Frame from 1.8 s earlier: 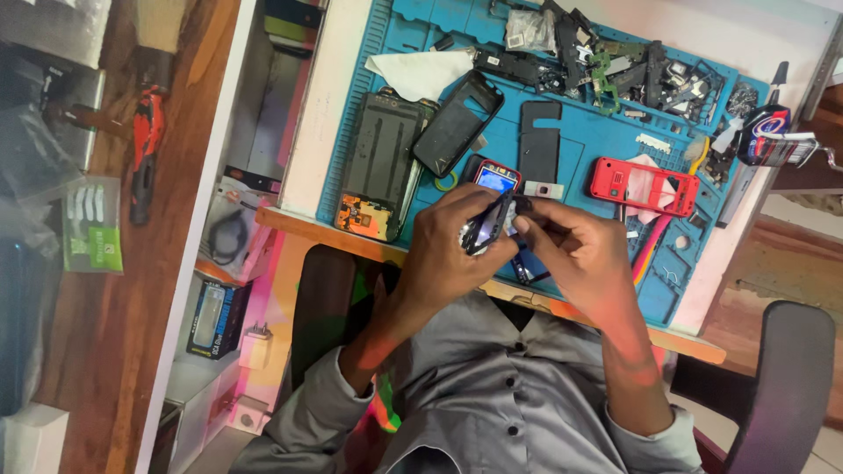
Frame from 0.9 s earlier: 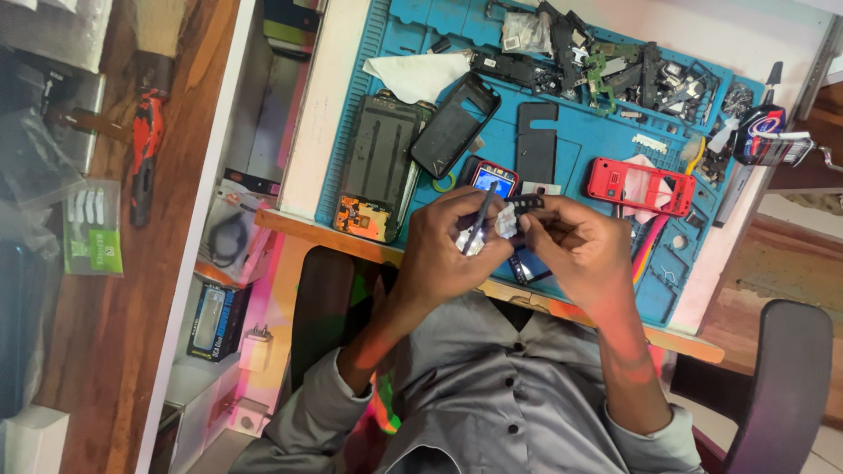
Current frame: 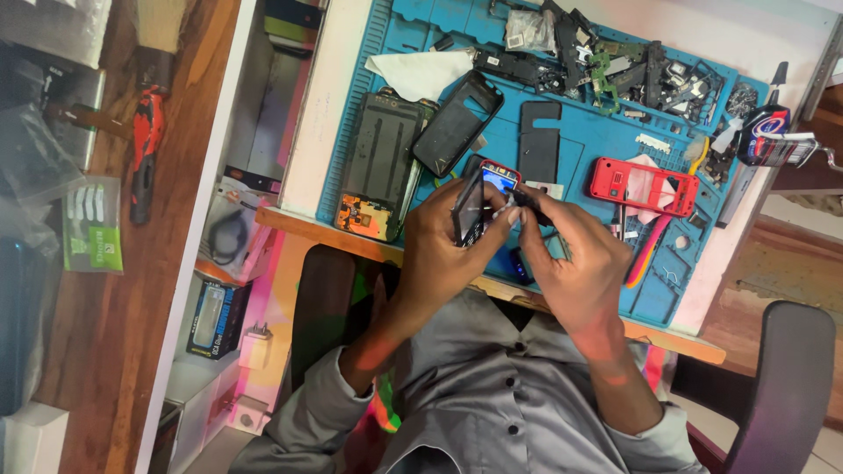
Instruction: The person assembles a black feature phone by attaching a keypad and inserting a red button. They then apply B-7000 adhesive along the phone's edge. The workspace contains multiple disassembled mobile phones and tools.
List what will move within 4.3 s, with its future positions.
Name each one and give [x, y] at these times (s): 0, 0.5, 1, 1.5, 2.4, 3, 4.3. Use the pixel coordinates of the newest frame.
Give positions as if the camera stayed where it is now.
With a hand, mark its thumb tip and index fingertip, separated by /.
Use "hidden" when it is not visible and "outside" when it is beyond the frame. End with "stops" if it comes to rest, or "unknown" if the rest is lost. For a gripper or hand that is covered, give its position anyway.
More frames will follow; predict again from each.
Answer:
black phone front housing: [470, 209] [471, 214] [473, 215] [500, 225] [477, 215] [468, 210] [468, 190]
white translucent keypad: [510, 211] [512, 221] [513, 227] [516, 240] [532, 224] [534, 224] [517, 243]
black keypad: [524, 199] [536, 208] [591, 184] [559, 186] [554, 184] [555, 182] [548, 194]
left hand: [513, 210]/[497, 204] [512, 224]/[496, 220] [510, 232]/[500, 218] [527, 242]/[505, 238] [521, 228]/[499, 224] [525, 228]/[493, 222] [462, 175]/[507, 168]
right hand: [526, 213]/[535, 189] [530, 219]/[536, 198] [587, 193]/[582, 180] [567, 203]/[565, 171] [577, 183]/[569, 168] [579, 179]/[578, 160] [533, 254]/[542, 255]

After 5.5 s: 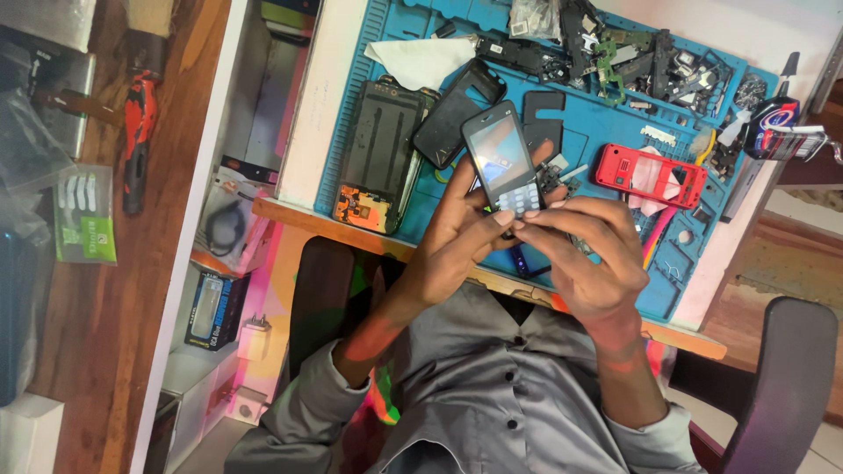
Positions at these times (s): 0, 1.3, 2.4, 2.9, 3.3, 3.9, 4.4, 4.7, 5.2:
black phone front housing: [503, 166] [511, 168] [517, 165] [530, 167] [531, 169] [530, 170] [535, 168] stops
white translucent keypad: [519, 201] [523, 206] [522, 207] [526, 209] [531, 214] [527, 216] [535, 212] stops
left hand: [506, 212]/[507, 136] [488, 185]/[492, 125] [509, 206]/[480, 118] [520, 204]/[509, 135] [521, 217]/[514, 148] [517, 210]/[512, 153] [526, 221]/[520, 160] [528, 216]/[527, 164] [529, 218]/[525, 175]
right hand: [537, 232]/[524, 224] [538, 215]/[555, 173] [543, 214]/[556, 175] [539, 215]/[555, 173] [553, 202]/[556, 172] [542, 208]/[555, 173] [541, 208]/[552, 167] [547, 206]/[556, 173] [541, 202]/[549, 175]

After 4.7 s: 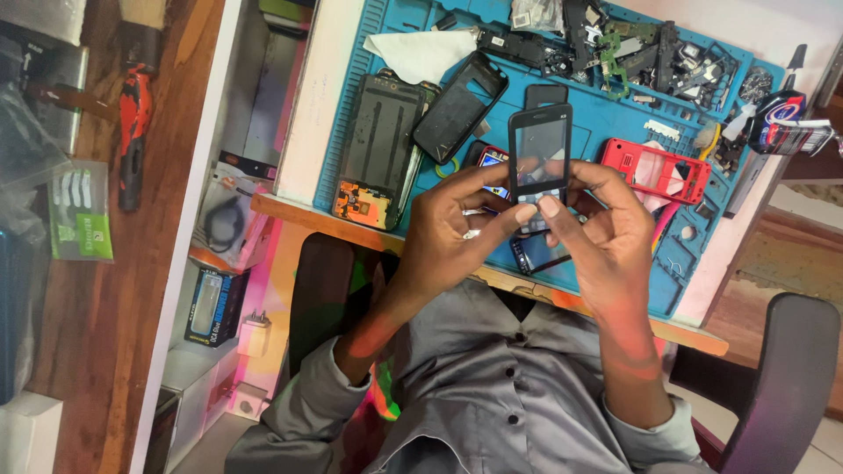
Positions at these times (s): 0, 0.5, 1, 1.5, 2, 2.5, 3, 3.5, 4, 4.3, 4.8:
left hand: [527, 215]/[526, 163] [528, 217]/[524, 174] [515, 207]/[520, 176] [517, 210]/[517, 178] [520, 208]/[524, 173] [516, 215]/[521, 164] [512, 214]/[515, 167] [531, 233]/[533, 163] stops
right hand: [546, 205]/[555, 172] [541, 201]/[548, 174] [537, 205]/[541, 178] [546, 198]/[545, 179] [540, 207]/[548, 174] [539, 205]/[552, 174] [528, 215]/[552, 180] [552, 210]/[551, 177] [556, 209]/[539, 188] [560, 208]/[542, 180] [553, 210]/[540, 186]

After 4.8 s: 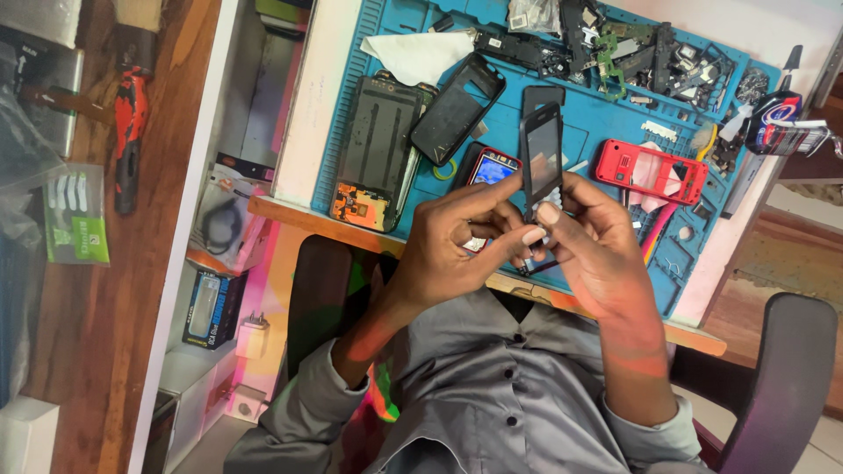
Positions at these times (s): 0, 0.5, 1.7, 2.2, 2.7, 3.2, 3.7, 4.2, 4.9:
black phone front housing: [543, 170] [539, 168] [525, 159] [519, 160] [535, 155] stops
white translucent keypad: [547, 207] [546, 208] [534, 202] [586, 185] [542, 204] stops
left hand: [527, 237]/[528, 169] [525, 234]/[525, 171] [508, 208]/[512, 184] [501, 198]/[504, 185] [518, 202]/[517, 172] [524, 219]/[517, 176] [520, 219]/[510, 170] [519, 217]/[511, 166] [517, 212]/[509, 163]
right hand: [551, 210]/[538, 186] [540, 212]/[533, 180] [555, 200]/[560, 187] [598, 192]/[613, 159] [555, 209]/[569, 177] [554, 204]/[566, 192] [556, 205]/[568, 186] [550, 202]/[564, 188] [551, 215]/[565, 164]

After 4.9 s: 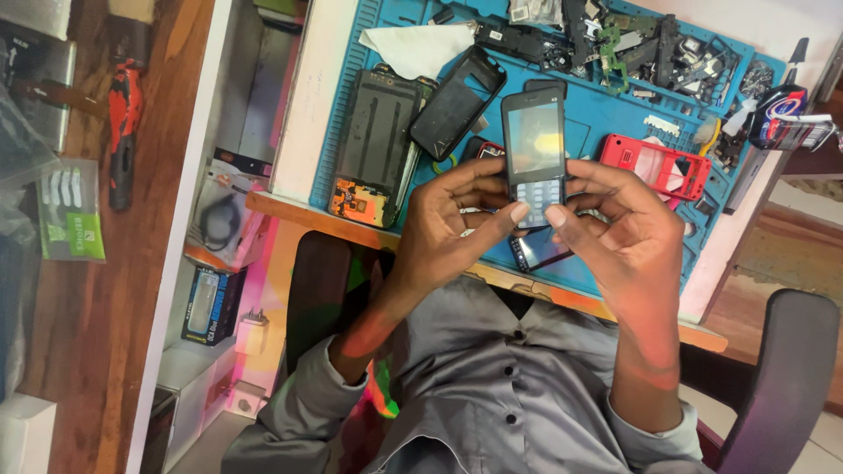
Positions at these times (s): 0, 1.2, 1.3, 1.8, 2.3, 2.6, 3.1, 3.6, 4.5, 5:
black phone front housing: [536, 158] [528, 153] [529, 155] [524, 156] [529, 158] [525, 162] [528, 170] [530, 172] [521, 178] [520, 171]
white translucent keypad: [539, 201] [560, 198] [562, 199] [537, 195] [539, 198] [531, 202] [527, 215] [528, 217] [524, 223] [529, 215]
left hand: [517, 214]/[510, 165] [523, 213]/[514, 178] [521, 214]/[513, 178] [519, 214]/[510, 177] [517, 212]/[510, 183] [513, 207]/[505, 179] [511, 205]/[516, 182] [511, 208]/[512, 180] [512, 213]/[513, 189] [511, 206]/[516, 186]
right hand: [551, 217]/[565, 166] [565, 204]/[580, 186] [566, 199]/[581, 190] [544, 202]/[569, 203] [546, 202]/[558, 203] [547, 215]/[577, 189] [535, 208]/[545, 190] [546, 202]/[548, 193] [529, 207]/[538, 193] [544, 207]/[541, 197]

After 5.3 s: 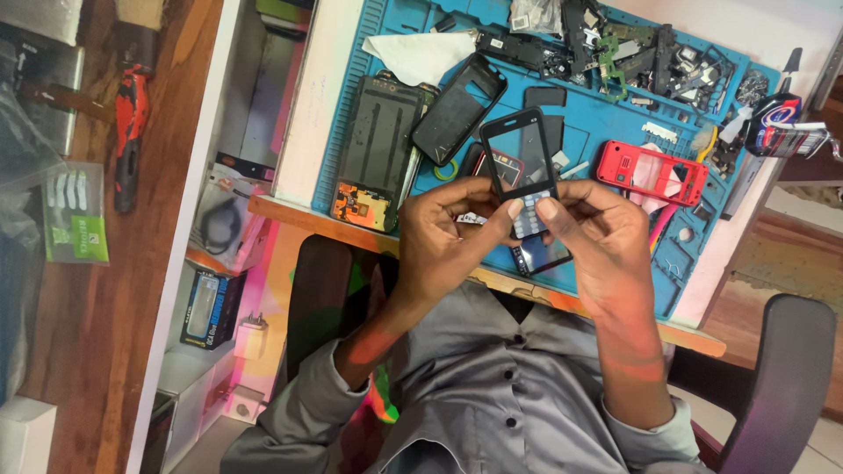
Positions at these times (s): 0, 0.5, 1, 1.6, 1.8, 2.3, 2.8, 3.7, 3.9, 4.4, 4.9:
black phone front housing: [522, 171] [507, 167] [498, 205] [489, 208] [485, 204] [491, 204] [495, 201] [497, 207] [493, 202] stops
white translucent keypad: [531, 215] [527, 204] [537, 204] [529, 207] stops
left hand: [513, 206]/[517, 188] [510, 203]/[510, 184] [520, 215]/[513, 220] [511, 212]/[508, 213] [507, 207]/[505, 204] [515, 213]/[516, 198] [517, 206]/[514, 208] [518, 203]/[518, 213] [517, 201]/[517, 209] [511, 197]/[513, 204] [510, 197]/[511, 198]
right hand: [544, 209]/[542, 196] [547, 204]/[551, 169] [557, 200]/[561, 173] [549, 205]/[554, 174] [547, 214]/[552, 172] [548, 225]/[556, 174] [549, 222]/[557, 170] [522, 226]/[548, 174] [527, 228]/[546, 174] [529, 221]/[547, 174] [550, 219]/[553, 172]

